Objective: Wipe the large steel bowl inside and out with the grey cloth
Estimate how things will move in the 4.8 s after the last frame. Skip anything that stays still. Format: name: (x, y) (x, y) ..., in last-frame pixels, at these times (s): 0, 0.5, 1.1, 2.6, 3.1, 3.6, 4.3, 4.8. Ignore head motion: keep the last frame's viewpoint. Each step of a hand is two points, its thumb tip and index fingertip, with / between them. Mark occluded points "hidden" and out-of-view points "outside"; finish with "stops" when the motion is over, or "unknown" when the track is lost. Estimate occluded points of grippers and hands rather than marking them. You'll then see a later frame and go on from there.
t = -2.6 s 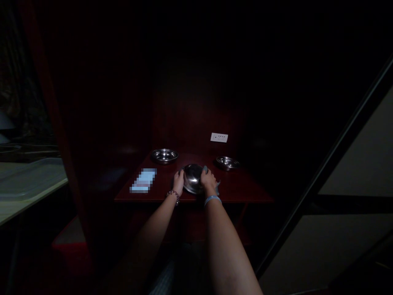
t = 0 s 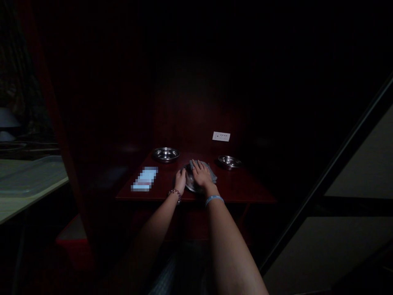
grey cloth: (204, 172) (205, 174) (207, 175) (195, 172) (205, 176) stops
right hand: (193, 168)/(192, 160) (198, 167)/(197, 162) (199, 168)/(200, 163) (189, 164)/(184, 163) (197, 168)/(199, 164) unknown

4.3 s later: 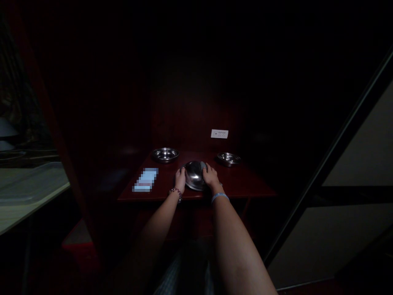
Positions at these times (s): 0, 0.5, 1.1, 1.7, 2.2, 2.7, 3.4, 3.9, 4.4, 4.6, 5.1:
right hand: (204, 167)/(205, 163) (197, 167)/(195, 162) (197, 167)/(197, 163) (197, 167)/(196, 163) (196, 167)/(195, 163) (196, 167)/(196, 161) (197, 166)/(198, 161) (196, 167)/(195, 163) stops

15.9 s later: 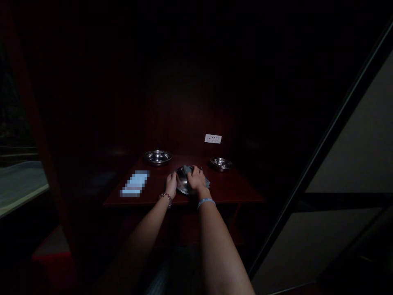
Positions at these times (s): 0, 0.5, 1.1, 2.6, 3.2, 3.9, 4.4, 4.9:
grey cloth: (196, 176) (196, 176) (197, 176) (196, 176) (196, 176) (196, 175) (193, 175) (188, 174)
right hand: (190, 172)/(191, 166) (189, 172)/(188, 166) (189, 172)/(189, 167) (189, 171)/(188, 165) (189, 171)/(188, 165) (189, 171)/(188, 165) (184, 170)/(183, 163) (178, 171)/(177, 165)

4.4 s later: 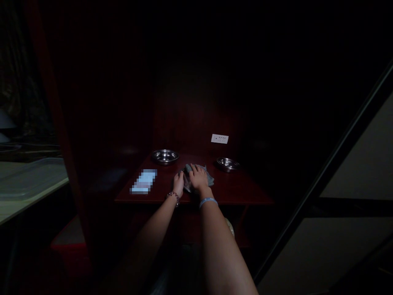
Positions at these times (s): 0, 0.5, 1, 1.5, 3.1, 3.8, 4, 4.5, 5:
grey cloth: (200, 175) (195, 174) (194, 174) (205, 176) (191, 172) (194, 172) (202, 174) (203, 178) (196, 175)
right hand: (191, 171)/(190, 164) (185, 171)/(184, 165) (184, 170)/(182, 164) (202, 170)/(203, 168) (179, 169)/(176, 163) (183, 171)/(184, 165) (193, 170)/(190, 166) (192, 173)/(190, 166) (186, 173)/(186, 165)

